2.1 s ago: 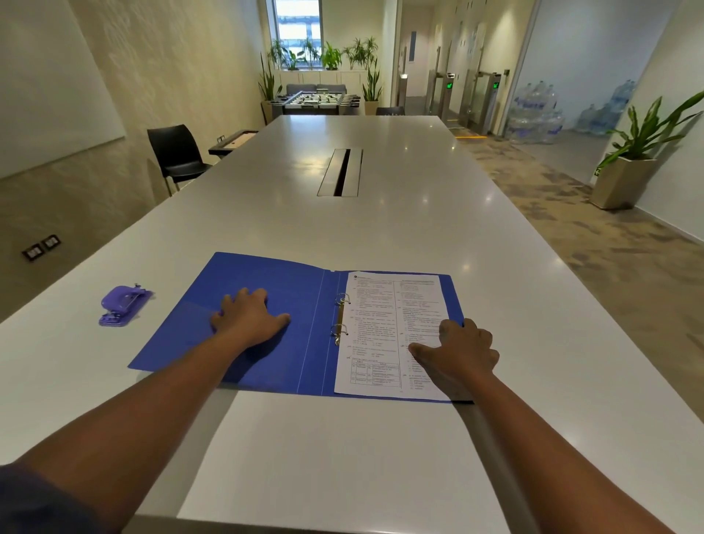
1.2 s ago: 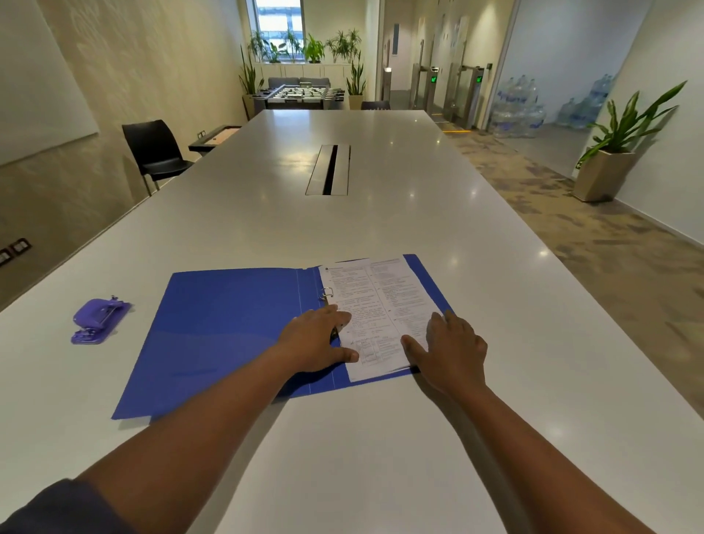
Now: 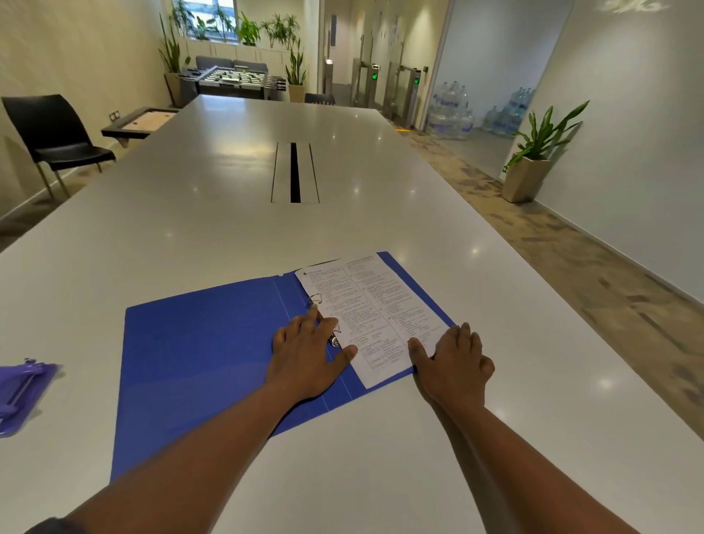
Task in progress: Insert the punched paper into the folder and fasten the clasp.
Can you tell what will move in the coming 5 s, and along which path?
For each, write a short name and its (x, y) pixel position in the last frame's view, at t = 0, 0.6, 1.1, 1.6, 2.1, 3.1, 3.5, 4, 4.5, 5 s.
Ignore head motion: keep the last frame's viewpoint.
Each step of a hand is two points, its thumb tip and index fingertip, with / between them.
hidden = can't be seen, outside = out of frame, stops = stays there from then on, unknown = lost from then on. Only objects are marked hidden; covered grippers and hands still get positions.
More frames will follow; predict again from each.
stack of punched printed papers: (372, 315) (370, 306) (333, 300) (325, 316) (329, 319) (323, 318) (321, 318) (327, 326) (327, 323) (318, 323)
left hand: (352, 345)/(334, 320) (350, 327)/(323, 297) (254, 276)/(282, 281) (260, 292)/(261, 302) (236, 305)/(223, 297) (234, 270)/(249, 285) (237, 281)/(237, 296) (223, 284)/(226, 297) (222, 296)/(200, 265) (225, 292)/(235, 284)
right hand: (416, 341)/(454, 327) (403, 332)/(417, 298) (333, 348)/(325, 337) (398, 321)/(418, 311) (418, 344)/(429, 343) (301, 340)/(298, 335) (337, 315)/(340, 315) (416, 338)/(448, 336) (411, 297)/(432, 290) (363, 289)/(372, 310)

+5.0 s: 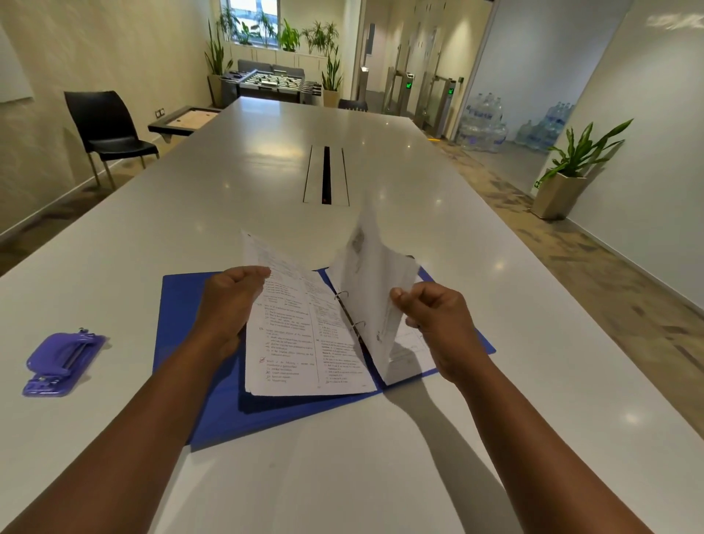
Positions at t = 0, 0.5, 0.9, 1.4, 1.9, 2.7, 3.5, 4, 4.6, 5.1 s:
left hand: (261, 282)/(271, 276) (268, 278)/(256, 288) (258, 289)/(249, 305) (259, 290)/(247, 310) (258, 285)/(258, 266) (250, 284)/(250, 301) (244, 298)/(226, 279) (243, 299)/(246, 285) (252, 256)/(256, 305) (255, 290)/(247, 311)
right hand: (394, 290)/(401, 310) (320, 346)/(317, 342) (433, 342)/(465, 339) (437, 336)/(443, 320) (391, 293)/(422, 253) (426, 345)/(458, 339) (460, 322)/(470, 321) (460, 315)/(458, 318) (298, 335)/(293, 330) (390, 334)/(410, 318)

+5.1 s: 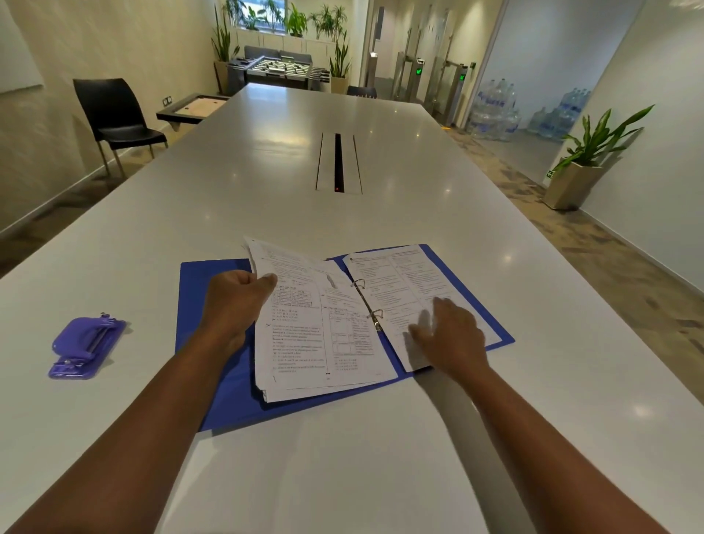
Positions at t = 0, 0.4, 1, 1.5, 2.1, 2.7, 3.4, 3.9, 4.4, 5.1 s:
stack of punched printed papers: (365, 317) (364, 318) (370, 306) (395, 278) (451, 296) (440, 305) (441, 303) (448, 305) stops
left hand: (274, 277)/(266, 298) (274, 289)/(260, 289) (287, 283)/(293, 275) (347, 251)/(346, 238) (409, 260)/(402, 250) (400, 318)/(382, 298) (388, 300)/(370, 285) (392, 310)/(386, 311) (387, 330)/(385, 309) (398, 334)/(382, 303)
right hand: (408, 323)/(429, 306) (440, 336)/(480, 313) (425, 299)/(464, 266) (418, 287)/(416, 270) (440, 313)/(466, 278) (477, 301)/(481, 298) (478, 311)/(477, 310) (480, 319)/(471, 310) (479, 310)/(471, 311) (469, 301)/(487, 310)

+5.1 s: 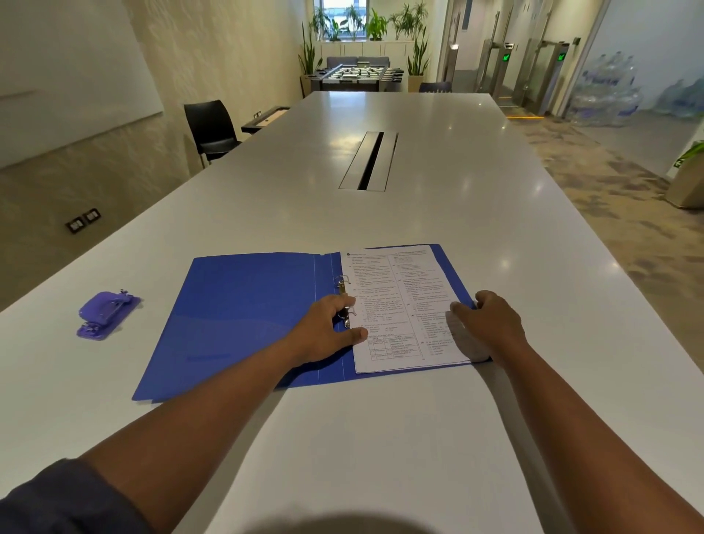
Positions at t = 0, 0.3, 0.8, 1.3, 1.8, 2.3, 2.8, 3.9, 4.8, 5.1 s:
blue ring binder: (312, 317) (317, 313) (312, 311) (313, 311) (320, 312) (294, 310) (349, 288) (392, 327) (384, 322) (358, 311)
stack of punched printed papers: (406, 306) (404, 312) (378, 329) (378, 329) (378, 329) (378, 329) (378, 329) hidden hidden hidden
left hand: (364, 333)/(357, 301) (357, 332)/(351, 301) (354, 333)/(354, 306) (309, 302)/(308, 283) (224, 286)/(207, 278) (196, 207)/(203, 201) (328, 238)/(342, 230) (373, 319)/(342, 278) (351, 301)/(337, 284) (315, 290)/(310, 275)
right hand: (456, 306)/(474, 317) (448, 319)/(464, 328) (442, 352)/(466, 366) (371, 324)/(385, 308) (345, 315)/(340, 307) (339, 320)/(323, 318) (401, 250)/(388, 259) (406, 351)/(437, 345) (408, 341)/(458, 315) (411, 319)/(442, 308)

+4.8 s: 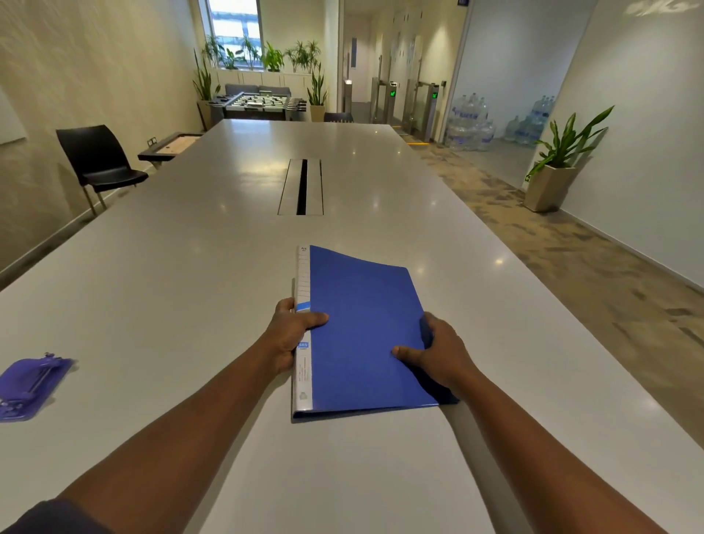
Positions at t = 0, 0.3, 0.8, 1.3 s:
blue ring binder: (361, 334) (336, 327) (317, 345) (319, 349)
left hand: (329, 319)/(309, 306) (295, 314)/(282, 300) (278, 323)/(248, 298) (275, 331)/(276, 310)
right hand: (388, 346)/(421, 317) (388, 326)/(408, 312) (363, 341)/(375, 329) (360, 344)/(375, 346)

